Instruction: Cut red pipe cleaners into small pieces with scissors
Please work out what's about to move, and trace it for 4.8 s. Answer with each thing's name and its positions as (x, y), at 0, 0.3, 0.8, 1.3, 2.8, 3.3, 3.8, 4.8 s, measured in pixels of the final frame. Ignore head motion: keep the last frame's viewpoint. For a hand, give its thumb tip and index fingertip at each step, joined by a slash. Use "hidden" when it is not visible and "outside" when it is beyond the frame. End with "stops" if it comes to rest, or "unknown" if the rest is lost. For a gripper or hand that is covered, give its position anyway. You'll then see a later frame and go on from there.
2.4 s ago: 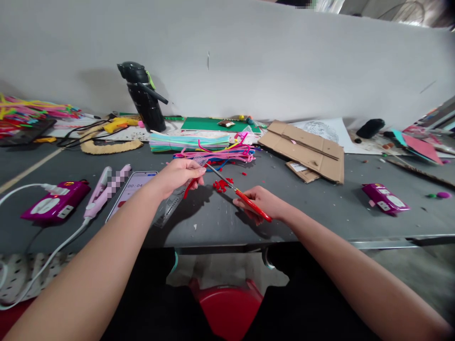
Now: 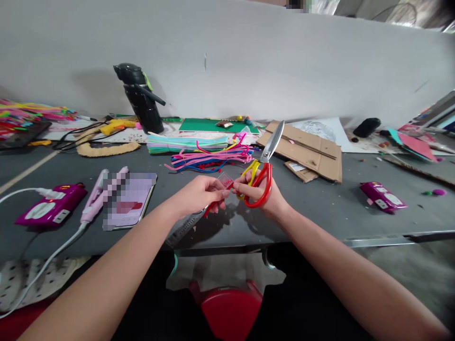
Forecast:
red and yellow handled scissors: (262, 169) (263, 169) (246, 180) (238, 192) (236, 192) (235, 191) (245, 178) (251, 168)
red pipe cleaner: (213, 203) (214, 203) (192, 186) (189, 178) (192, 180) (190, 182) (197, 189) (214, 201)
clear plastic ruler: (195, 217) (196, 216) (177, 199) (175, 193) (178, 195) (177, 194) (183, 202) (193, 214)
left hand: (235, 193)/(227, 197) (235, 193)/(226, 198) (210, 173)/(203, 182) (204, 167)/(199, 175) (208, 171)/(202, 177) (207, 171)/(201, 177) (217, 177)/(210, 184) (233, 191)/(225, 197)
right hand: (235, 186)/(249, 181) (235, 184)/(249, 180) (237, 195)/(250, 200) (235, 207)/(249, 211) (231, 206)/(247, 210) (231, 206)/(247, 211) (231, 197)/(244, 199) (229, 187)/(243, 187)

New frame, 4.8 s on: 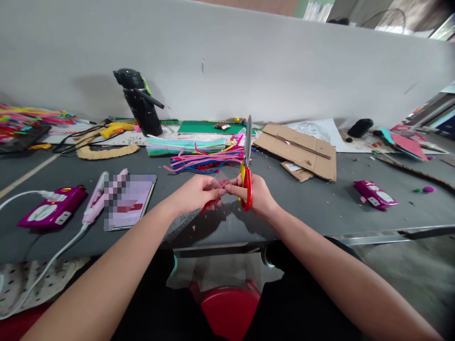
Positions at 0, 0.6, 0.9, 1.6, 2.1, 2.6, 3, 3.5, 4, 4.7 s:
red and yellow handled scissors: (247, 169) (255, 169) (251, 170) (234, 191) stops
red pipe cleaner: (212, 201) (217, 195) (212, 178) (196, 168) (195, 174) stops
clear plastic ruler: (192, 213) (192, 213) (182, 205) (180, 191) stops
left hand: (230, 190)/(223, 197) (229, 191)/(222, 196) (218, 182)/(212, 187) (204, 167)/(199, 173) stops
right hand: (226, 187)/(240, 187) (229, 184)/(243, 183) (232, 182)/(243, 187) (228, 204)/(246, 207) (229, 205)/(244, 208) (228, 204)/(239, 210) (229, 205)/(243, 210) stops

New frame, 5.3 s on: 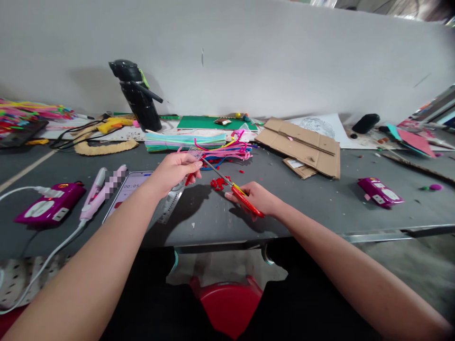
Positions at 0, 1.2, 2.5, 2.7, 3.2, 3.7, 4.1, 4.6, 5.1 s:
red and yellow handled scissors: (233, 187) (241, 177) (257, 165) (243, 173) (237, 188) (235, 187) (232, 188) (235, 186) (242, 181)
red pipe cleaner: (193, 170) (206, 172) (225, 181) (208, 165) (200, 159) (200, 161) (199, 163) (201, 162) (203, 164)
clear plastic ruler: (177, 189) (184, 194) (193, 208) (183, 197) (177, 188) (177, 190) (177, 190) (179, 187) (178, 192)
left hand: (204, 166)/(200, 172) (216, 172)/(210, 178) (228, 187)/(221, 193) (213, 172)/(208, 179) (204, 165)/(199, 173) (205, 168)/(200, 173) (204, 169)/(199, 175) (207, 166)/(200, 172) (209, 168)/(203, 174)
right hand: (227, 201)/(244, 205) (227, 193)/(239, 196) (231, 180)/(246, 181) (232, 187)/(247, 193) (231, 198)/(249, 205) (229, 199)/(247, 205) (228, 198)/(245, 205) (229, 196)/(248, 204) (231, 193)/(245, 200)

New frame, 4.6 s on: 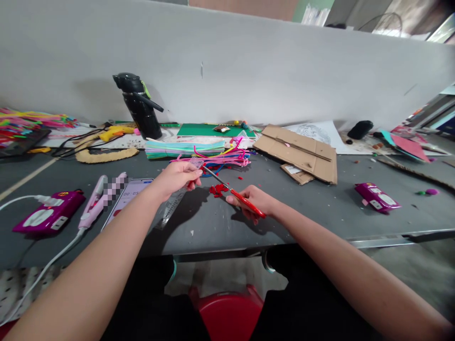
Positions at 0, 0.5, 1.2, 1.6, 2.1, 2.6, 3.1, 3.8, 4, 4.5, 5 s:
red and yellow handled scissors: (233, 192) (240, 187) (249, 174) (253, 171) (240, 183) (232, 194) (232, 195) (232, 194) (231, 193) (239, 187) (249, 176)
red pipe cleaner: (200, 169) (202, 171) (221, 191) (223, 189) (205, 169) (198, 164) (200, 166) (199, 167) (199, 167) (204, 172) (223, 189)
clear plastic ruler: (178, 194) (177, 198) (190, 215) (192, 214) (181, 200) (177, 196) (178, 197) (179, 197) (179, 197) (181, 201) (193, 216)
left hand: (205, 173)/(199, 179) (207, 175)/(202, 181) (227, 195)/(220, 199) (227, 195)/(220, 200) (209, 177)/(203, 183) (203, 171)/(199, 174) (206, 172)/(201, 176) (206, 173)/(201, 177) (205, 173)/(201, 177) (209, 176)/(204, 182) (228, 196)/(223, 200)
right hand: (228, 202)/(247, 210) (229, 199)/(244, 206) (224, 190)/(237, 191) (228, 188)/(242, 187) (231, 194)/(244, 202) (227, 204)/(245, 212) (227, 203)/(244, 212) (226, 203)/(244, 211) (226, 202)/(246, 211) (226, 202)/(243, 207) (226, 192)/(241, 192)

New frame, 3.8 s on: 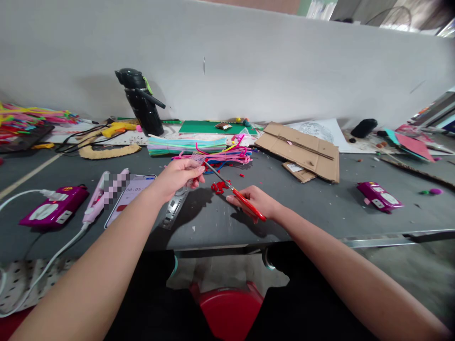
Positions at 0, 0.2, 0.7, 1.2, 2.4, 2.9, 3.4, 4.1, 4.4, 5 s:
red and yellow handled scissors: (234, 191) (234, 190) (241, 184) (251, 173) (241, 189) (236, 191) stops
red pipe cleaner: (202, 164) (201, 164) (206, 169) (225, 186) (202, 164) stops
clear plastic ruler: (181, 193) (181, 193) (183, 197) (196, 212) (178, 194) stops
left hand: (208, 169)/(203, 174) (208, 169)/(203, 174) (211, 173)/(206, 178) (230, 193)/(225, 197) (206, 170)/(201, 176) stops
right hand: (228, 200)/(246, 208) (228, 198)/(248, 208) (228, 199)/(245, 204) (228, 188)/(243, 189) (235, 198)/(248, 207) (232, 203)/(247, 210) stops

